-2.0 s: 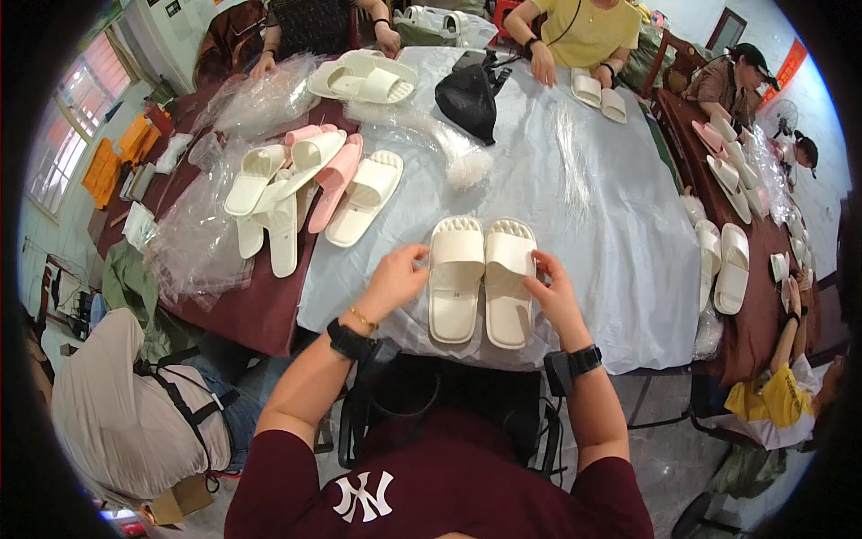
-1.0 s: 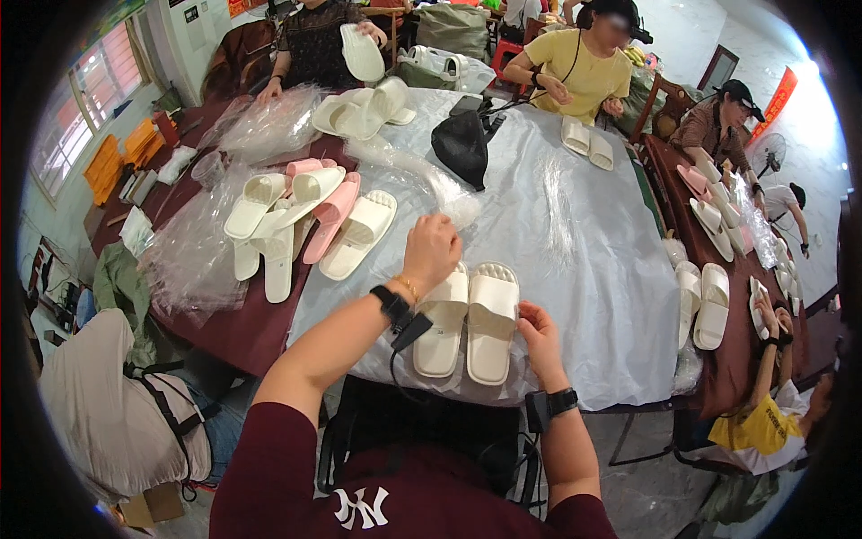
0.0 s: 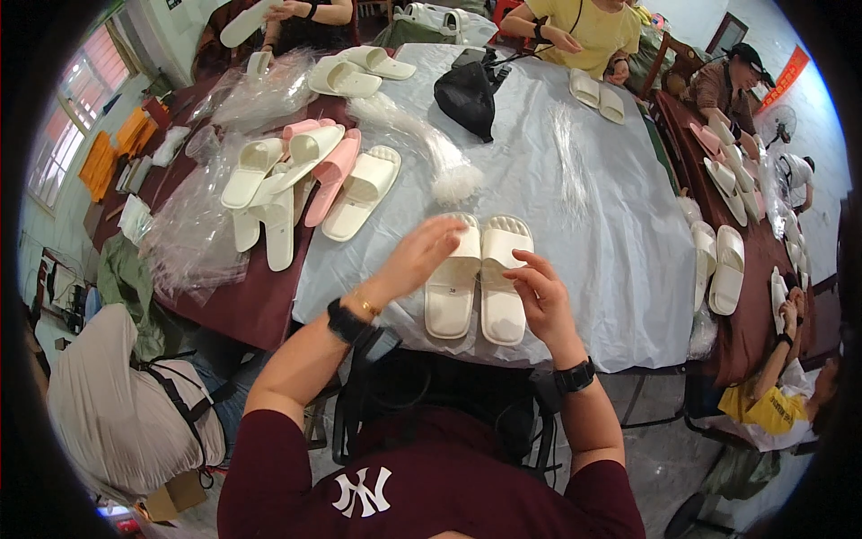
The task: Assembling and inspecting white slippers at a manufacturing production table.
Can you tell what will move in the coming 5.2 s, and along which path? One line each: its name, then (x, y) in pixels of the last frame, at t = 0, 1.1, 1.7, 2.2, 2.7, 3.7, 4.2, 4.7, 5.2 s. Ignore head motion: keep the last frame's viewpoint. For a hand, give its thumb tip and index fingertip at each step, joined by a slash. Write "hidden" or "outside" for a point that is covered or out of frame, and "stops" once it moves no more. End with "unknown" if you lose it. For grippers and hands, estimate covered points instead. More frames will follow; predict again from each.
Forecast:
white slipper: (451, 280) (451, 280) (451, 275) (449, 275) (451, 274) (449, 300) stops
thin clear plastic tie: (485, 251) (434, 283) (444, 251) hidden hidden (500, 280) hidden hidden hidden
left hand: (455, 245)/(467, 235) (427, 238)/(431, 225) (463, 223)/(445, 225) (462, 226)/(448, 232) (455, 222)/(451, 227) (504, 220)/(494, 223) (511, 242)/(510, 240) (498, 234)/(493, 238) (504, 238)/(505, 244)
right hand: (517, 283)/(510, 275) (450, 327)/(439, 339) (447, 272)/(441, 275) (442, 270)/(434, 272) (443, 268)/(437, 273) (519, 312)/(512, 306) (476, 321)/(472, 308) (489, 303)/(492, 300) (482, 301)/(481, 296)

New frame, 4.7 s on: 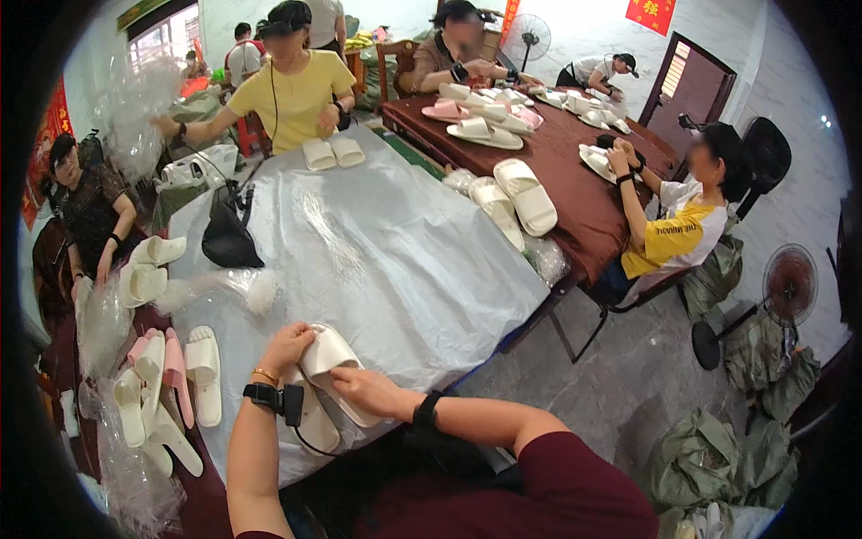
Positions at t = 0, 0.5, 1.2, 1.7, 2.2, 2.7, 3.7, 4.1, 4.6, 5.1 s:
right hand: (343, 391)/(344, 386) (340, 392)/(337, 389) (340, 388)/(335, 384) (343, 387)/(341, 384) (351, 401)/(341, 399) (354, 407)/(346, 405) (353, 393)/(345, 384) (351, 384)/(344, 378) stops

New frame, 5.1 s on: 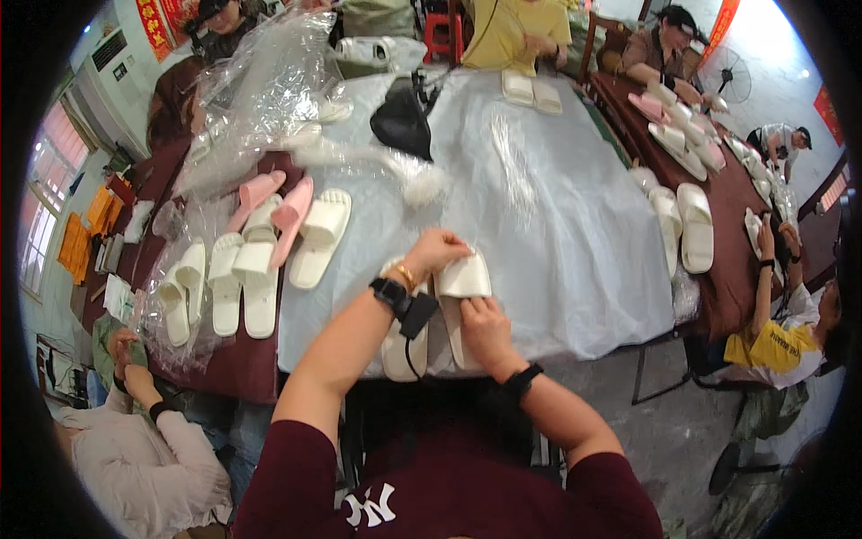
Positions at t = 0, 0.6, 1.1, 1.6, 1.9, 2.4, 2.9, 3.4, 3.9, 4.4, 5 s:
thin clear plastic tie: hidden hidden (444, 249) (440, 253) (440, 242) (440, 248) (436, 251) (434, 254) (435, 253) (442, 259) (423, 254)
left hand: (470, 252)/(467, 253) (467, 246)/(467, 245) (446, 258)/(447, 256) (432, 249)/(438, 248) (431, 241)/(437, 241) (433, 250)/(437, 247) (428, 252)/(429, 247) (428, 256)/(430, 252) (429, 255)/(429, 253) (439, 265)/(438, 261) (418, 258)/(417, 253)
right hand: (470, 315)/(468, 311) (471, 316)/(467, 304) (449, 251)/(444, 247) (450, 255)/(447, 253) (449, 250)/(447, 247) (444, 255)/(443, 252) (441, 258)/(440, 256) (440, 257)/(441, 255) (439, 258)/(439, 257) (448, 265)/(448, 250) (431, 259)/(432, 254)

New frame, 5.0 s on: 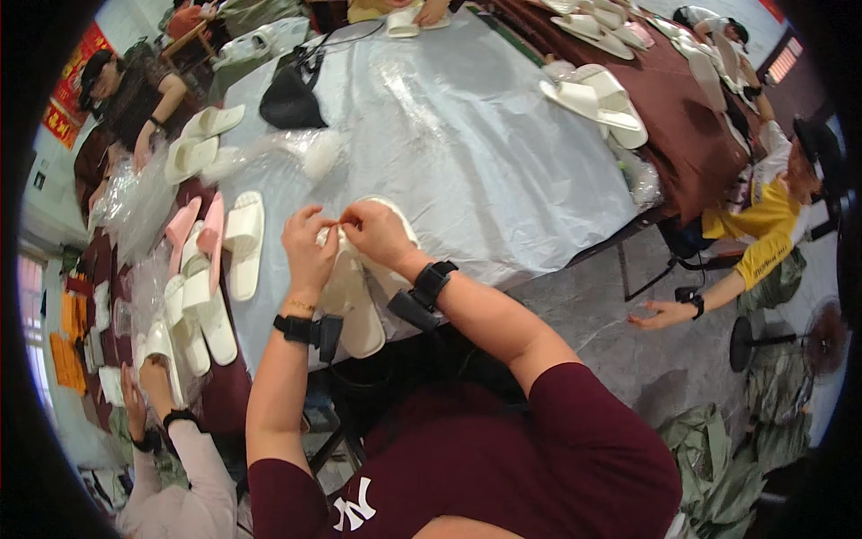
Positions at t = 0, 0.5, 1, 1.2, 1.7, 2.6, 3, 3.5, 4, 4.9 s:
white slipper: (350, 296) (350, 296) (350, 296) (350, 296) (313, 291) (185, 292) stops
white slipper: (391, 263) (391, 263) (391, 263) (391, 263) (357, 294) (220, 272) (217, 264) (193, 275) stops
white slipper: (606, 101) (606, 101) (606, 101) (606, 101) (606, 101) (584, 107) (632, 63) (439, 73) (298, 283) (329, 296)
white slipper: (579, 101) (579, 101) (579, 101) (579, 101) (579, 101) (579, 101) (611, 94) (426, 137) (344, 257) (371, 261)
left hand: (335, 229)/(332, 224) (347, 231)/(342, 229) (327, 224)/(320, 230) (346, 277)/(334, 275) (349, 277)/(344, 289) (213, 290)/(205, 277) (242, 295)/(236, 282) (347, 305)/(338, 252) (303, 302)/(305, 291) (305, 269)/(316, 267)
right hand: (348, 225)/(348, 220) (356, 229)/(355, 223) (367, 219)/(367, 212) (399, 202)/(399, 189) (405, 246)/(403, 241) (580, 124)/(590, 122) (626, 72)/(631, 70) (506, 126)/(499, 109) (356, 284)/(350, 270) (365, 238)/(367, 226)

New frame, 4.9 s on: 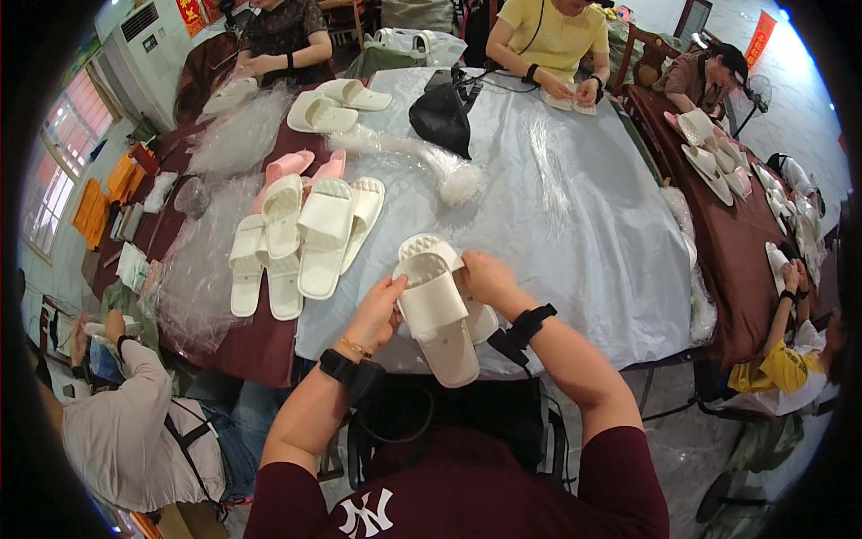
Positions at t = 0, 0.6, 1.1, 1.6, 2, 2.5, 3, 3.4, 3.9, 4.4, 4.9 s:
white slipper: (436, 313) (421, 292) (413, 295) (413, 295) (413, 295) (413, 295) (413, 295) (413, 295) (413, 295) (431, 310) (428, 315)
thin clear plastic tie: hidden hidden (477, 195) (505, 260) (537, 345) (451, 326) (419, 286) (424, 291) (422, 295) (431, 288) (433, 287)
left hand: (405, 275)/(414, 277) (406, 241)/(402, 238) (456, 212)/(465, 183) (451, 217)/(466, 191) (522, 353)/(522, 341) (423, 299)/(434, 300) (388, 254)/(388, 250) (391, 250)/(391, 240) (390, 252)/(393, 247) (417, 264)/(417, 261) (418, 258)/(415, 246)
right hand: (465, 272)/(471, 263) (503, 259)/(505, 252) (481, 204)/(484, 207) (635, 384)/(637, 385) (551, 349)/(552, 354) (471, 351)/(467, 357) (448, 314)/(451, 324) (459, 336)/(463, 344) (451, 335)/(456, 344) (442, 315)/(446, 323) (447, 321)/(452, 327)

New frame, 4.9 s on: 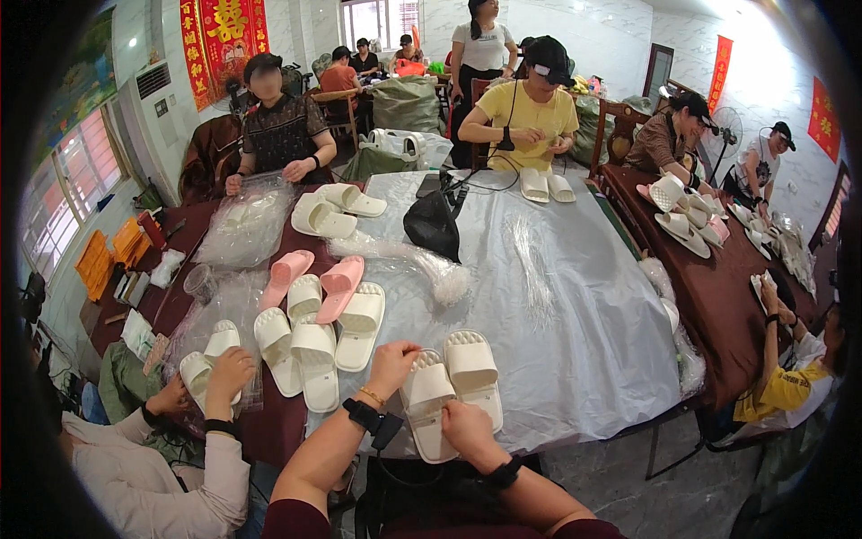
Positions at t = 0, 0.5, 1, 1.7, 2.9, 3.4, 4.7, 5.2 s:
thin clear plastic tie: (432, 379) (462, 367) (474, 372) (465, 372) hidden hidden (458, 407) (466, 390)
left hand: (418, 354)/(415, 343) (439, 334)/(441, 331) (472, 343)/(471, 340) (468, 337)/(465, 334) (469, 344)/(476, 346) (469, 344)/(476, 347) (464, 331)/(470, 334) (465, 331)/(471, 334)
right hand: (447, 408)/(451, 413) (488, 407)/(484, 402) (483, 412)/(477, 407) (463, 420)/(458, 412) (471, 392)/(469, 387) (470, 395)/(468, 391) (468, 433)/(459, 421) (475, 413)/(471, 405)

